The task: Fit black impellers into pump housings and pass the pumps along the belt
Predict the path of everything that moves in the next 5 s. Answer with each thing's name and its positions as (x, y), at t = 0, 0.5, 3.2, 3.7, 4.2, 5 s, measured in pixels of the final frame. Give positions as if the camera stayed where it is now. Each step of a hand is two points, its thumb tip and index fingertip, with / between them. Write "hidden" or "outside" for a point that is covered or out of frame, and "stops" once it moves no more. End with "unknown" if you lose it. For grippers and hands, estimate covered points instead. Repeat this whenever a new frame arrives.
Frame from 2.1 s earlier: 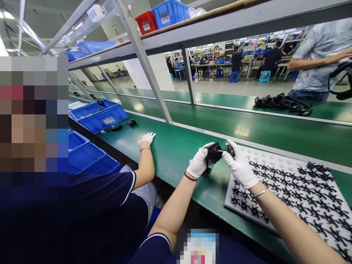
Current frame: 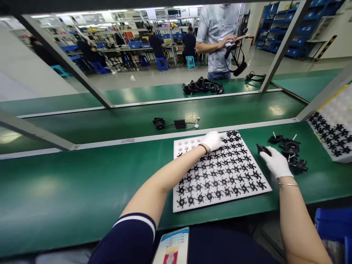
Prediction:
black pump housing with white shaft: (263, 150) (307, 173) hidden hidden (128, 221) (195, 189)
black impeller: (224, 138) (224, 132) hidden hidden (174, 186) (184, 188)
left hand: (225, 143)/(223, 140) (226, 134)/(223, 132) unknown
right hand: (261, 152)/(262, 149) (296, 158)/(294, 151) unknown

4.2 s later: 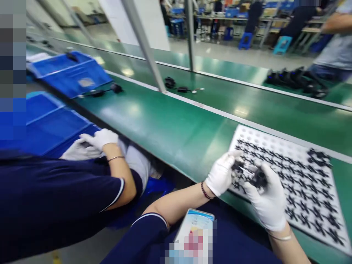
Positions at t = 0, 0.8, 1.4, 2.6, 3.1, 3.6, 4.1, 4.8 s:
black pump housing with white shaft: (257, 177) (274, 184) (272, 182) (245, 175) (271, 187) (272, 193) (273, 192) (276, 194)
black impeller: (238, 167) (257, 177) (262, 180) hidden hidden hidden hidden hidden
left hand: (236, 156)/(241, 152) (247, 172)/(255, 163) (253, 180)/(249, 158) (253, 193)/(251, 155) (243, 184)/(259, 176) (274, 200)/(270, 166) (280, 210)/(271, 173) (263, 199)/(264, 176)
right hand: (247, 184)/(265, 166) (265, 186)/(274, 169) (273, 184)/(269, 168) (236, 158)/(223, 154) (274, 175)/(260, 174) (276, 180)/(265, 180) (286, 180)/(267, 179) (293, 182)/(267, 182)

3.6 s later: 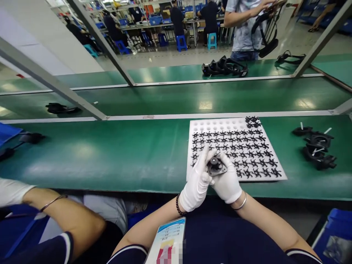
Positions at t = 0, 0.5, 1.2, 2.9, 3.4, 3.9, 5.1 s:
black pump housing with white shaft: (216, 166) (222, 163) (224, 164) hidden hidden hidden (228, 159)
left hand: (205, 173)/(207, 145) (214, 177)/(211, 151) (207, 175)/(209, 155) unknown
right hand: (221, 153)/(212, 158) (228, 149)/(214, 156) (231, 149)/(216, 158) unknown

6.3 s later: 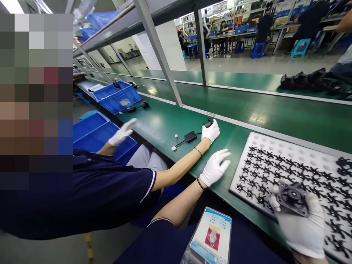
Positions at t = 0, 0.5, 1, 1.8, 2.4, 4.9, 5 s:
black pump housing with white shaft: (293, 198) (297, 204) (268, 164) (239, 94) (278, 108) hidden hidden
black pump body with cable: (208, 125) (212, 126) (224, 139) (229, 112) (279, 110) (223, 109) (223, 109)
left hand: (229, 161)/(231, 154) (218, 130)/(210, 120) (217, 131)/(228, 134) (215, 102)/(234, 95) (285, 118)/(279, 102) (300, 204)/(302, 186) (301, 221)/(309, 209)
right hand: (307, 189)/(288, 183) (312, 195)/(295, 190) (279, 159)/(265, 151) (222, 169)/(224, 150) (332, 134)/(329, 137) (239, 192)/(247, 165) (271, 213)/(287, 185)

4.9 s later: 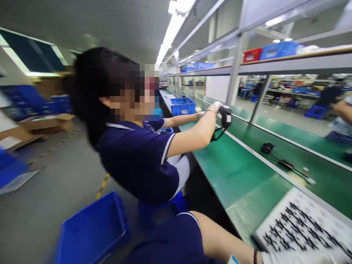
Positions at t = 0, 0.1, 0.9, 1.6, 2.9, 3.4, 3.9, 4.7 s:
left hand: outside outside outside outside (197, 157)/(202, 154) unknown
right hand: (265, 235)/(281, 209) outside/(331, 259) unknown

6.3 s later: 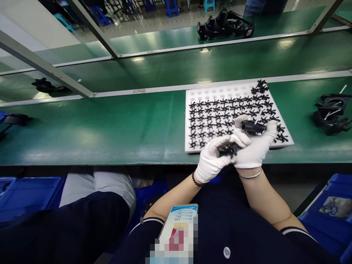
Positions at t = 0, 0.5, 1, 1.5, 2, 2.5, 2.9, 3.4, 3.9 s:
black pump housing with white shaft: (254, 128) (257, 127) (251, 139) (239, 143) (234, 142) (226, 146) (222, 147) (216, 144) (217, 147)
black impeller: (228, 150) (214, 142) (217, 138) (213, 140) (214, 141) (217, 144) hidden hidden hidden
left hand: (239, 162)/(229, 137) (221, 146)/(219, 134) (216, 143)/(218, 129) (205, 137)/(208, 130) (213, 146)/(209, 127) (223, 151)/(217, 134) (224, 152)/(220, 138) (227, 149)/(223, 147) (221, 158)/(219, 122)
right hand: (278, 115)/(251, 120) (287, 116)/(250, 116) (234, 155)/(252, 120) (220, 160)/(235, 123) (218, 156)/(228, 123) (235, 136)/(218, 131) (232, 136)/(216, 132) unknown

